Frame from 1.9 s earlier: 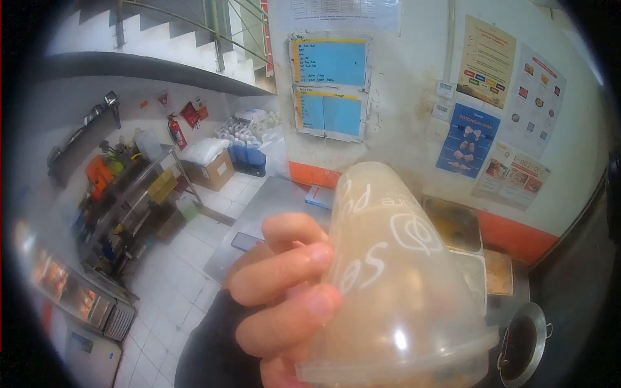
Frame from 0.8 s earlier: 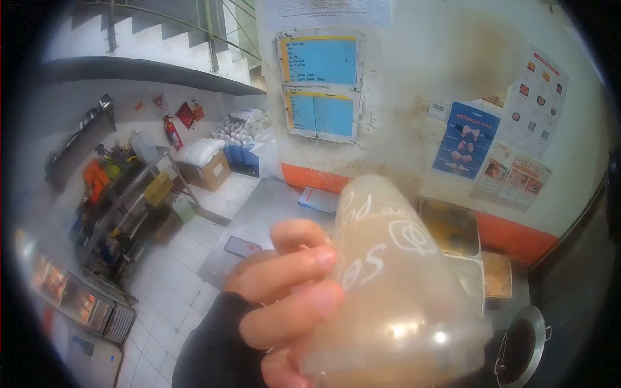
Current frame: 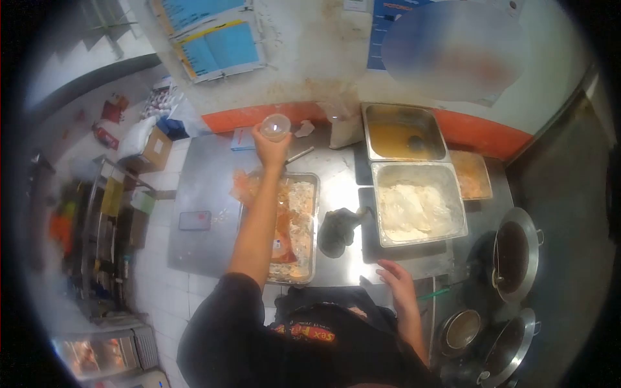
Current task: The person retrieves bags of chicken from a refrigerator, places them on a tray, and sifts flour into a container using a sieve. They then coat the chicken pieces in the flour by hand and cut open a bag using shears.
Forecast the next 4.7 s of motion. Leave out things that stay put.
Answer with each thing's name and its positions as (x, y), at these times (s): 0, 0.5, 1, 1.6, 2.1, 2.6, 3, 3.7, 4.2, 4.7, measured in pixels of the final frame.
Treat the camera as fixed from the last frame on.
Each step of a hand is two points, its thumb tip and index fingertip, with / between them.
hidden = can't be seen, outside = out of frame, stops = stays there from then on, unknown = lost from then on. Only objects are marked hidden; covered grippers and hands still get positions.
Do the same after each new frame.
left hand: (291, 134)/(263, 123) (289, 142)/(259, 133) (328, 240)/(325, 223) (433, 226)/(431, 217) (434, 211)/(432, 210) (442, 233)/(442, 231) (437, 233)/(436, 231) (432, 238)/(433, 230) (389, 259)/(391, 249) (442, 301)/(451, 291)
right hand: (382, 272)/(382, 261) (400, 279)/(400, 269) (451, 227)/(453, 219) (453, 190)/(452, 195) (456, 217)/(458, 210) (449, 212)/(439, 209) (458, 201)/(437, 197) (445, 188)/(430, 187) (477, 326)/(479, 316) (423, 371)/(422, 371)

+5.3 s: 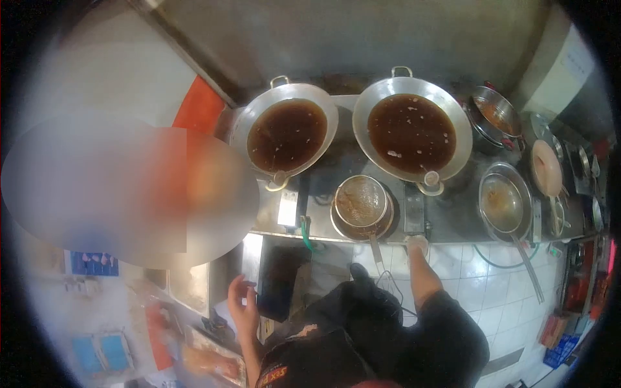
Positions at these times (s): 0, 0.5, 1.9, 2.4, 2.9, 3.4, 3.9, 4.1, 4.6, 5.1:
left hand: (250, 289)/(242, 277) (254, 285)/(248, 272) (257, 290)/(251, 273) (253, 289)/(246, 272) (189, 284)/(187, 281) (179, 286)/(182, 288) (185, 293)/(180, 286) (189, 286)/(183, 282) (185, 290)/(182, 288) (179, 291)/(177, 287)
right hand: (407, 238)/(411, 240) (408, 238)/(412, 238) (409, 244)/(415, 243) (392, 228)/(395, 218) (261, 248)/(268, 233) (190, 281)/(192, 266) (180, 280)/(173, 272) (181, 281)/(173, 273) (181, 263)/(180, 256) (176, 266)/(175, 255)

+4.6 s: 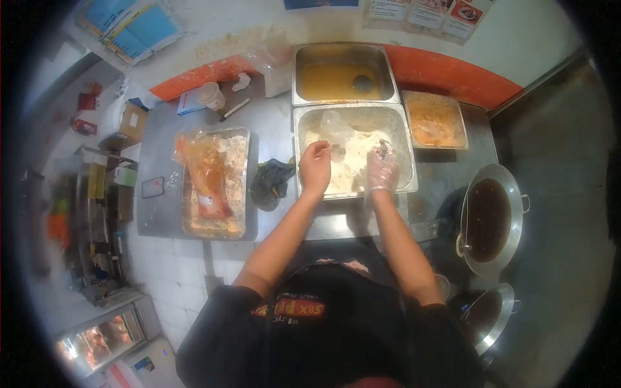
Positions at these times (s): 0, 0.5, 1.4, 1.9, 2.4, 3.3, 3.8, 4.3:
left hand: (327, 152)/(325, 142) (321, 141)/(325, 135) (343, 145)/(348, 144) (343, 137)/(363, 148) (336, 133)/(348, 135) (338, 144)/(335, 141) (337, 166)/(331, 160) (340, 147)/(333, 137)
right hand: (373, 149)/(380, 141) (350, 121)/(363, 114) (349, 165)/(352, 157) (350, 170)/(354, 161) (347, 182)/(350, 171) (351, 138)/(355, 137) (357, 155)/(365, 153) (359, 143)/(359, 144)

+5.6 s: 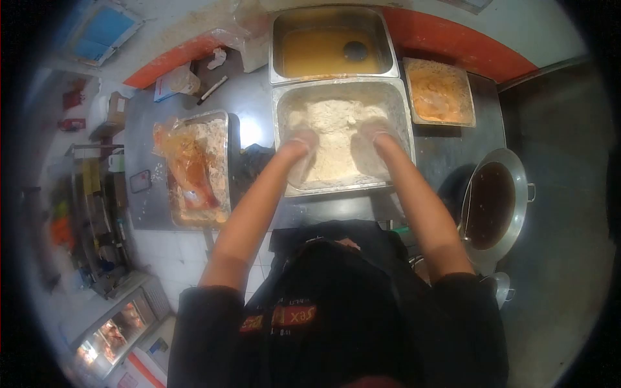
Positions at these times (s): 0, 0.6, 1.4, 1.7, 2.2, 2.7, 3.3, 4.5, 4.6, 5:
steel flour pan: (342, 137) (342, 137) (342, 137) (342, 137) (342, 137) (346, 137) (331, 178) (209, 338) (205, 334) (204, 297)
left hand: (309, 147)/(307, 144) (322, 139)/(317, 138) (322, 122)/(310, 109) (316, 158)/(317, 147) (317, 150)/(318, 153) (286, 142)/(274, 132) (268, 204)/(262, 191) (225, 369)/(223, 364) (212, 358)/(211, 353) (192, 317)/(196, 320)
right hand: (355, 130)/(353, 132) (343, 129)/(338, 132) (335, 119)/(341, 116) (362, 149)/(359, 145) (345, 138)/(342, 140) (353, 136)/(354, 133) (365, 182)/(357, 152) (226, 229)/(228, 225) (228, 208)/(233, 203) (228, 202)/(234, 201)

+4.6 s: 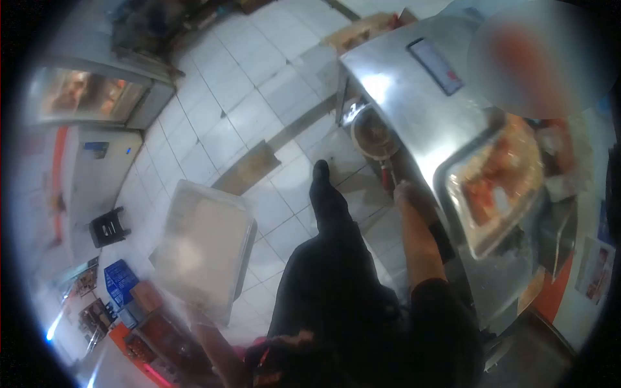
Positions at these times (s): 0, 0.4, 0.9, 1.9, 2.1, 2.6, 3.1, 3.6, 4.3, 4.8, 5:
steel flour pan: (204, 252) (237, 193) (253, 158) (238, 149) (224, 126) (258, 7) outside outside outside outside outside
round sieve with red handle: (374, 132) (374, 132) (374, 132) (386, 151) (354, 162) (319, 51) (369, 24) (377, 34) stops
left hand: (189, 294)/(189, 284) (208, 216)/(205, 219) (223, 172)/(217, 174) (191, 166)/(189, 168) (181, 143)/(180, 142) (209, 30)/(207, 26) outside outside outside outside outside
right hand: (399, 182)/(402, 181) (389, 169)/(392, 174) (402, 142)/(400, 147) (392, 197)/(389, 192) (363, 218)/(364, 211) (289, 73)/(289, 85) (340, 22)/(337, 32) (347, 28)/(341, 37) (349, 25)/(343, 34) (359, 22)/(353, 32) (363, 25)/(355, 33)

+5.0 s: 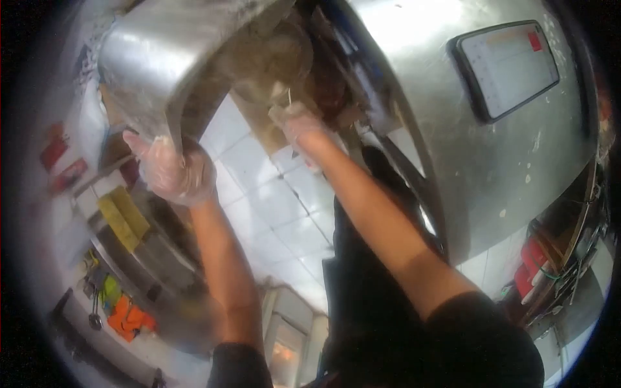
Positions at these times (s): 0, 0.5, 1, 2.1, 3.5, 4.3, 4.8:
steel flour pan: (184, 63) (186, 61) (185, 57) (169, 229) hidden hidden hidden
round sieve with red handle: (271, 60) (279, 63) (280, 65) (186, 169) hidden hidden hidden
left hand: (173, 130)/(171, 119) (176, 135)/(171, 124) (181, 120)/(180, 123) (190, 256)/(188, 246) unknown
right hand: (276, 97)/(286, 108) (280, 107)/(284, 118) (282, 97)/(286, 107) (281, 265)/(315, 279) unknown

